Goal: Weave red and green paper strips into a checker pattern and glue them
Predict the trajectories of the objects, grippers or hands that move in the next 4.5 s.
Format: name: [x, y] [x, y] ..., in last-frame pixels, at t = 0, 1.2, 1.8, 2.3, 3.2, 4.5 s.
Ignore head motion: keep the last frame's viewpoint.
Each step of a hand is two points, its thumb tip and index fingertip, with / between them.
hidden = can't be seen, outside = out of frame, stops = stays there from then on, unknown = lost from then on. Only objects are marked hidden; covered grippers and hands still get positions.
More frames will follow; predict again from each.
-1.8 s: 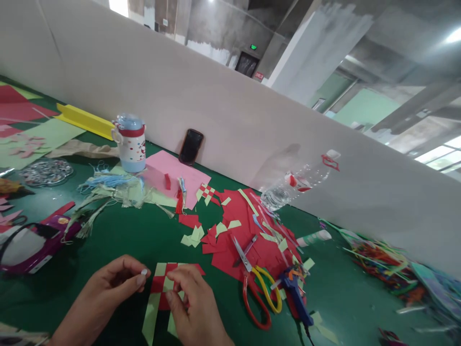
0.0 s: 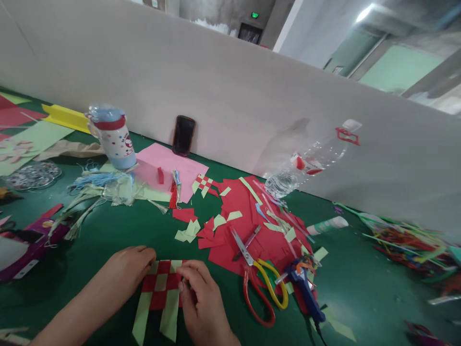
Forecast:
large red and green woven paper fish: [161, 285] [159, 284] [156, 283] [157, 284] [148, 285] [166, 285]
left hand: [147, 260]/[147, 273] [133, 293]/[143, 282] [132, 302]/[141, 286] [134, 308]/[149, 294] [132, 303]/[146, 297] [148, 273]/[149, 271]
right hand: [187, 283]/[173, 272] [181, 279]/[171, 272] [178, 277]/[169, 269] [173, 270]/[164, 266] [151, 278]/[147, 263] [213, 292]/[203, 282]

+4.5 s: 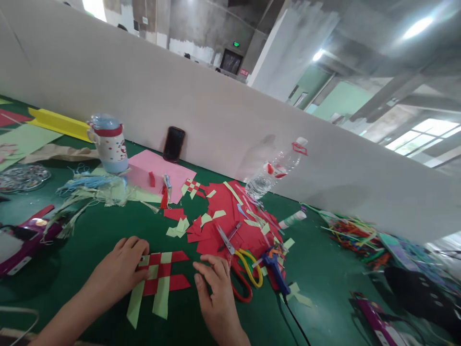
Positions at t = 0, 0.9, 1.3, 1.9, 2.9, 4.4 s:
large red and green woven paper fish: [158, 275] [195, 229] [189, 223] [185, 216] [201, 232] [158, 201]
small red and green woven paper fish: [192, 187] [192, 187] [192, 187] [192, 187] [192, 187] [204, 183]
left hand: [142, 265]/[143, 263] [195, 224]/[192, 216] [185, 225]/[180, 216] [179, 218]/[171, 217] [197, 231]/[193, 226] [158, 204]/[155, 199]
right hand: [201, 273]/[193, 266] [224, 225]/[214, 221] [211, 232]/[206, 245] [222, 230]/[230, 218] [211, 234]/[210, 227] [204, 175]/[204, 175]

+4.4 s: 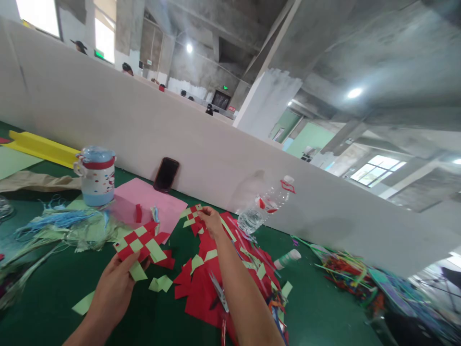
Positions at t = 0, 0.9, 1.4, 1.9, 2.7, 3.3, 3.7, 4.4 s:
large red and green woven paper fish: [142, 245] [176, 267] [184, 208] [180, 210] stops
small red and green woven paper fish: [194, 217] [191, 293] [208, 245] [196, 223] [191, 223] stops
left hand: [141, 249]/[138, 241] [179, 276]/[174, 271] [183, 206]/[182, 206] [174, 207]/[171, 200] [175, 243]/[181, 233] [175, 301]/[192, 270] [180, 228]/[181, 217] [178, 226]/[177, 215]
right hand: [194, 208]/[195, 208] [195, 284]/[194, 274] [210, 233]/[211, 231] [194, 215]/[194, 214] [203, 216]/[202, 212] [218, 258]/[209, 248] [187, 242]/[190, 230] [183, 241]/[185, 229]

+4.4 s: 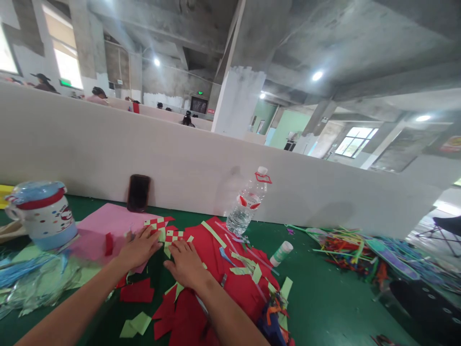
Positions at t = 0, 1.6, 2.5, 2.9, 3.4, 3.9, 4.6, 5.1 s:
bunch of red and green paper scraps: [136, 308] [136, 308] [149, 315] [140, 311] [125, 305] [133, 319] [122, 310] [112, 303]
right hand: [163, 262]/[167, 247] outside outside [192, 293]/[196, 264] [162, 316]/[158, 303] [171, 288]/[164, 287] [180, 308]/[169, 304] [155, 317]/[146, 311]

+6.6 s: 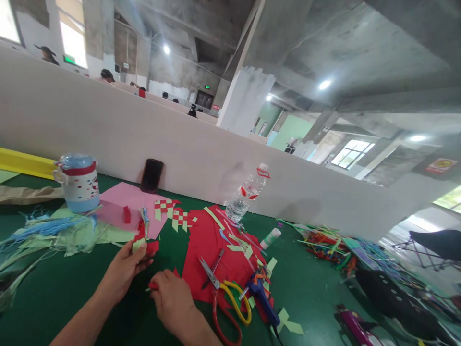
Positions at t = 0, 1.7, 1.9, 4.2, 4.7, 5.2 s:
bunch of red and green paper scraps: [145, 247] [188, 266] [216, 261] hidden hidden [279, 275]
white and green glue stick: [271, 238] [271, 238] [271, 238] [253, 218] stops
left hand: [152, 244]/[146, 246] [178, 275]/[171, 252] [174, 274]/[170, 255] [173, 283]/[176, 281] [181, 279]/[184, 280] [151, 252]/[150, 241]
right hand: [154, 295]/[149, 286] [190, 254]/[193, 261] [216, 246]/[219, 252] [248, 217]/[251, 216] [251, 222]/[254, 220] [180, 272]/[171, 257]

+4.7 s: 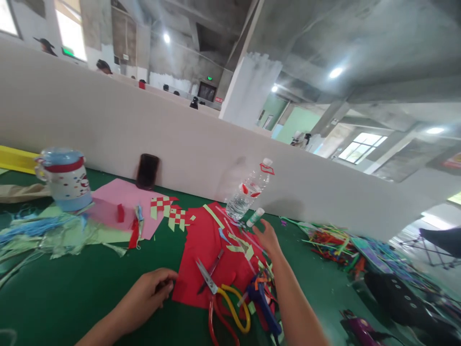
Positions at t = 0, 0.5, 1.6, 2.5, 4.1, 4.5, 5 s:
red tassel bundle: [136, 229] [136, 229] [139, 217] hidden [132, 232] [139, 214] [139, 221]
left hand: [175, 284]/[179, 284] [145, 253]/[145, 242] [144, 233]/[140, 226] [158, 212]/[156, 204] [153, 192]/[148, 186] [149, 231]/[147, 219] [140, 239]/[139, 230]
right hand: [253, 221]/[256, 219] [174, 276]/[166, 260] [143, 249]/[144, 231] [168, 238]/[171, 223] [151, 300]/[150, 297] [158, 303]/[150, 300] [161, 258]/[152, 255]

